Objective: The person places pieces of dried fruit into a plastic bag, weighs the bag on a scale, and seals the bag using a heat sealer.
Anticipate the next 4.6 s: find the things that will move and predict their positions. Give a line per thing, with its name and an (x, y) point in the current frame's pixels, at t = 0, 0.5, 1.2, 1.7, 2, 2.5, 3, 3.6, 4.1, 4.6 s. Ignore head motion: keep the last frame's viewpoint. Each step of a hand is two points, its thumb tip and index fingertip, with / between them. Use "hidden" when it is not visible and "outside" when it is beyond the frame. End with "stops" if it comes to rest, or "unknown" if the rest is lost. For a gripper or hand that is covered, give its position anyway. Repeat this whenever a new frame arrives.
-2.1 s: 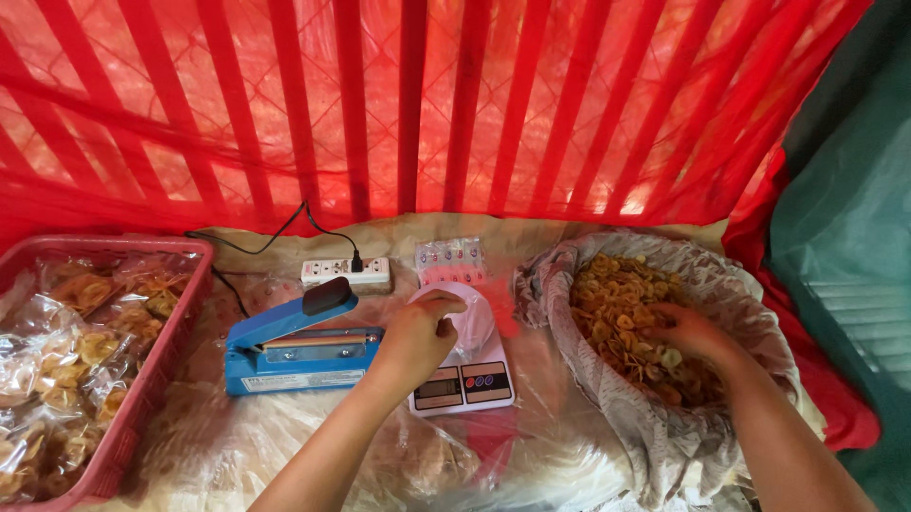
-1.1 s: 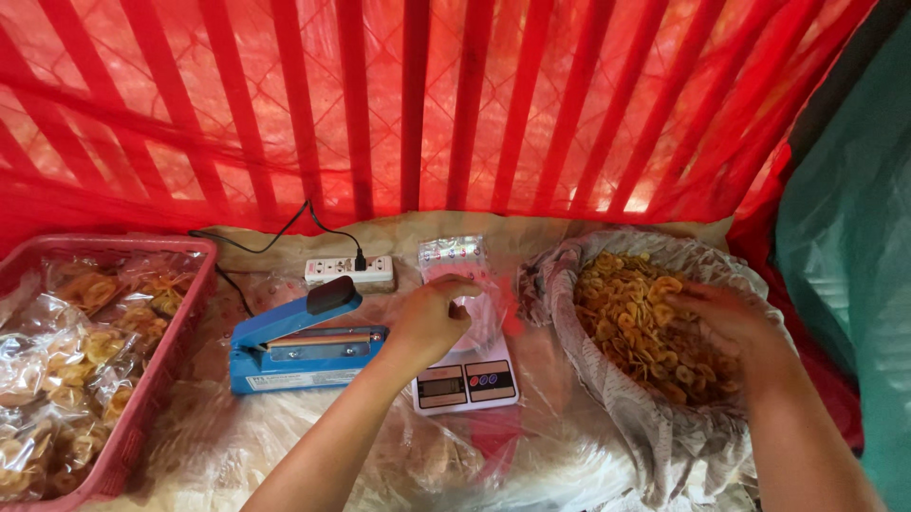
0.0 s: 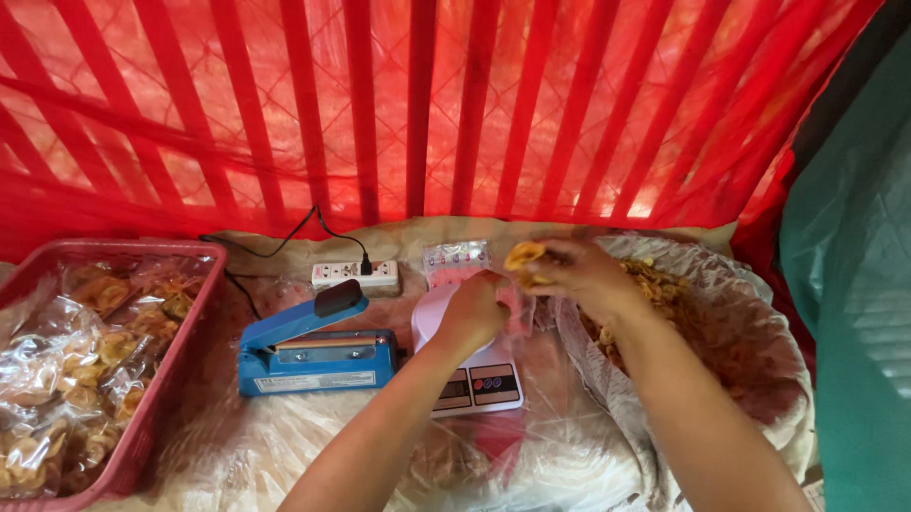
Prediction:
small clear plastic bag: (514, 310) (503, 304) (490, 304) (492, 305) (487, 302) (479, 301) (480, 304) (478, 308) stops
handful of dried fruit chips: (524, 260) (502, 289) (491, 286) hidden hidden hidden (475, 318) (473, 324) stops
left hand: (503, 307)/(509, 294) (498, 298)/(495, 277) (487, 292)/(486, 273) (485, 298)/(488, 275) (481, 291)/(485, 266) (460, 290)/(466, 267) (466, 290)/(470, 265) (463, 293)/(469, 270) stops
right hand: (535, 262)/(526, 250) (509, 291)/(507, 278) (497, 282)/(490, 274) (503, 284)/(498, 276) (504, 287)/(504, 285) (621, 280)/(629, 287) (636, 349)/(640, 318) (671, 325)/(659, 305) (664, 339)/(677, 314) (650, 359)/(656, 332)

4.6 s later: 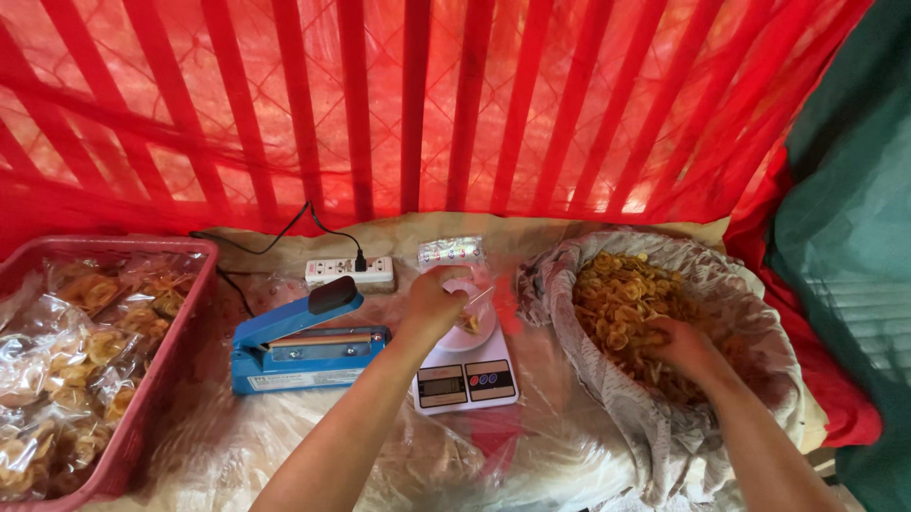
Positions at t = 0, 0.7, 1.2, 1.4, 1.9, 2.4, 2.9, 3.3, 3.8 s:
small clear plastic bag: (475, 309) (476, 313) (483, 315) (495, 314) (482, 316) (478, 321) (476, 304) (476, 300) (457, 306)
handful of dried fruit chips: (471, 323) (471, 328) (478, 330) (487, 334) (486, 336) hidden hidden hidden hidden
handful of dried fruit chips: hidden hidden (600, 274) (518, 273) (481, 322) (478, 326) hidden hidden hidden
left hand: (460, 294)/(467, 271) (467, 299)/(472, 275) (476, 301)/(481, 275) (485, 305)/(488, 278) (474, 309)/(477, 285) (475, 308)/(469, 285) (470, 301)/(465, 282) (452, 294)/(456, 276) (437, 330)/(446, 311)
right hand: (645, 353)/(650, 326) (660, 328)/(656, 311) (617, 282)/(610, 264) (530, 283)/(509, 267) (492, 287)/(486, 276) (466, 291)/(466, 277) (488, 285)/(488, 268) (491, 272)/(488, 263) (490, 309)/(490, 286)

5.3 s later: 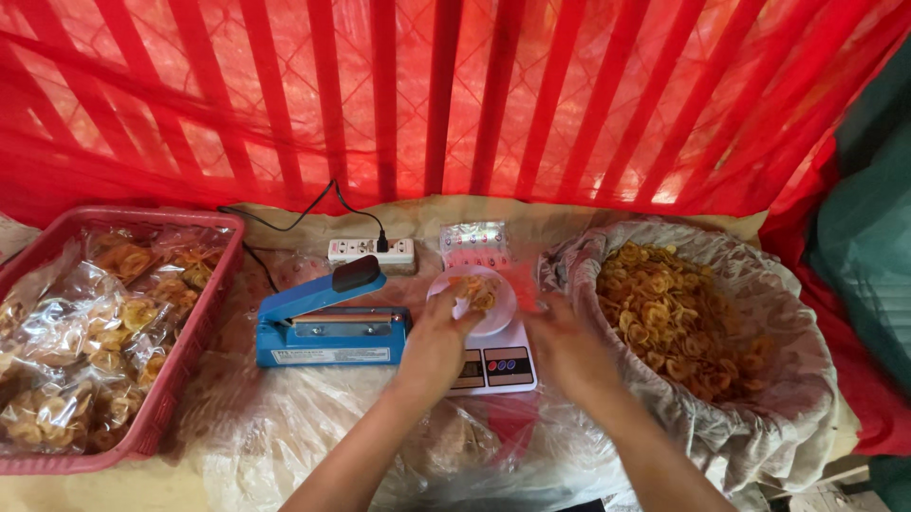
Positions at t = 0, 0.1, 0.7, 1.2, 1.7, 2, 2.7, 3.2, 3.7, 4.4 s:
small clear plastic bag: (477, 296) (478, 297) (494, 303) (510, 281) (498, 302) (504, 310) (494, 336) (466, 351) (440, 348) (434, 278)
left hand: (460, 336)/(478, 315) (467, 329)/(475, 309) (469, 308)/(463, 301) (485, 274)/(481, 237) (476, 274)/(473, 247) (482, 306)/(485, 293) (459, 309)/(470, 314) (438, 319)/(449, 322) (403, 320)/(417, 322) (341, 340)/(359, 335)
right hand: (536, 342)/(520, 319) (516, 339)/(492, 310) (519, 310)/(529, 304) (545, 273)/(547, 236) (531, 287)/(524, 280) (532, 290)/(523, 286) (533, 307)/(513, 307) (498, 318)/(484, 317) (463, 325)/(450, 318) (440, 257)/(434, 252)

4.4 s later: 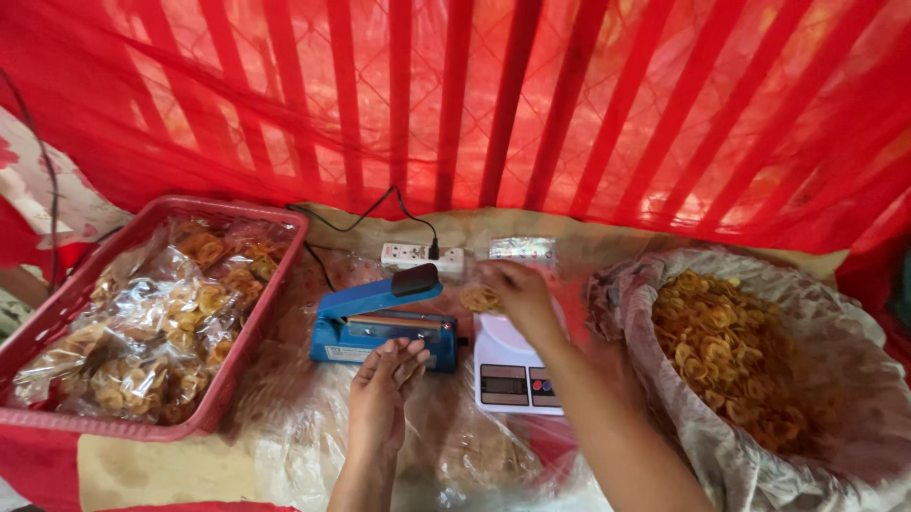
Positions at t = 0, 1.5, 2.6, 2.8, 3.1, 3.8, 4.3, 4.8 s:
small clear plastic bag: (481, 293) (404, 318) (397, 318) (396, 317) (396, 319) stops
left hand: (387, 347)/(404, 344) (390, 336)/(401, 341) (390, 339)/(402, 344) (390, 339)/(401, 344) (386, 337)/(403, 344) (397, 336)/(405, 352) (396, 338)/(404, 352) (395, 327)/(403, 338)
right hand: (489, 273)/(483, 267) (462, 293)/(455, 263) (446, 328)/(433, 306) (444, 326)/(435, 308) (449, 323)/(440, 307) (445, 325)/(438, 308) (444, 328)/(437, 310) (434, 309)/(424, 290)

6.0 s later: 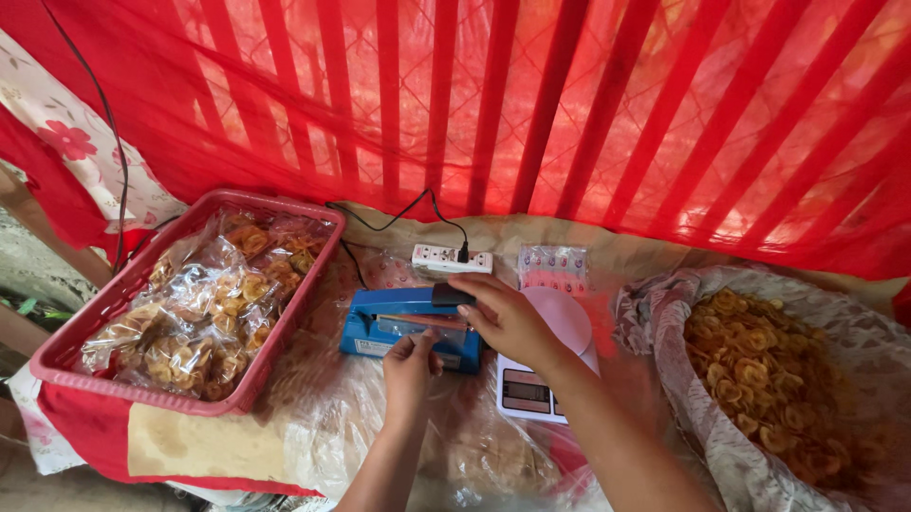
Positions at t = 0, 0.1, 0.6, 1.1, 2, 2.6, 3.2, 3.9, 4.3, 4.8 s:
small clear plastic bag: (424, 324) (432, 324) (501, 345) (511, 401) (532, 386) (521, 390) (520, 395) (485, 293) (418, 320) (421, 321)
left hand: (428, 329)/(434, 347) (435, 329)/(441, 341) (487, 329)/(491, 326) (514, 358)/(511, 364) (521, 382)/(522, 360) (511, 381)/(516, 371) (509, 384)/(516, 379) (406, 351)/(416, 348) (403, 336)/(416, 339) (412, 327)/(423, 333)
right hand: (462, 312)/(452, 279) (464, 313)/(456, 269) (523, 343)/(514, 337) (529, 378)/(519, 372) (569, 357)/(557, 356) (534, 383)/(528, 372) (550, 371)/(538, 359) (494, 280)/(489, 272) (442, 338)/(422, 328) (481, 329)/(459, 322)

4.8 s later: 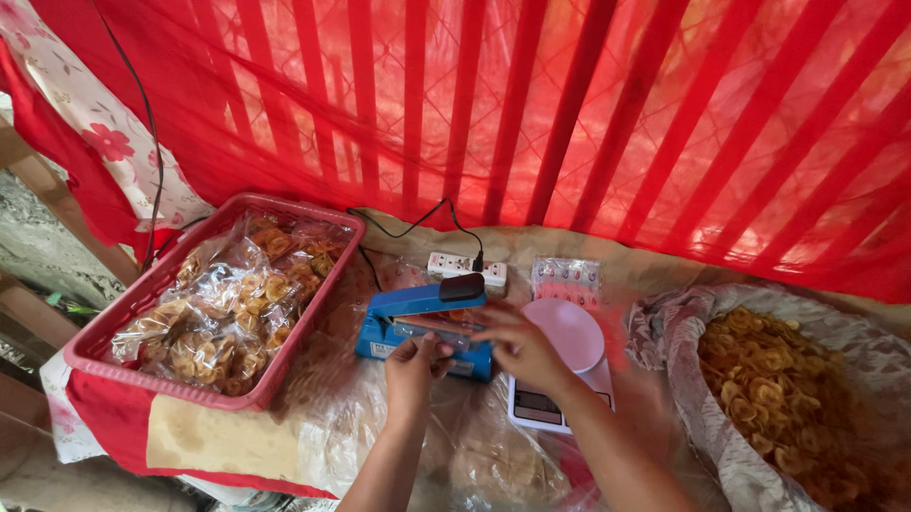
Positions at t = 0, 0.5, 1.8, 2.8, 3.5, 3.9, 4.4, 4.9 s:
small clear plastic bag: (437, 330) (435, 332) (431, 324) (432, 329) (432, 328) (427, 331) (482, 344) (549, 394)
left hand: (428, 335)/(439, 341) (428, 333)/(438, 343) (423, 331)/(441, 345) (435, 337)/(440, 352) (437, 340)/(442, 353) (437, 340)/(440, 352) (474, 331)/(484, 341) (530, 366)/(519, 334)
right hand: (496, 340)/(474, 332) (463, 316)/(450, 292) (478, 334)/(470, 312) (476, 336)/(467, 316) (472, 337)/(464, 317) (474, 332)/(464, 315) (499, 361)/(512, 302) (553, 396)/(541, 376)

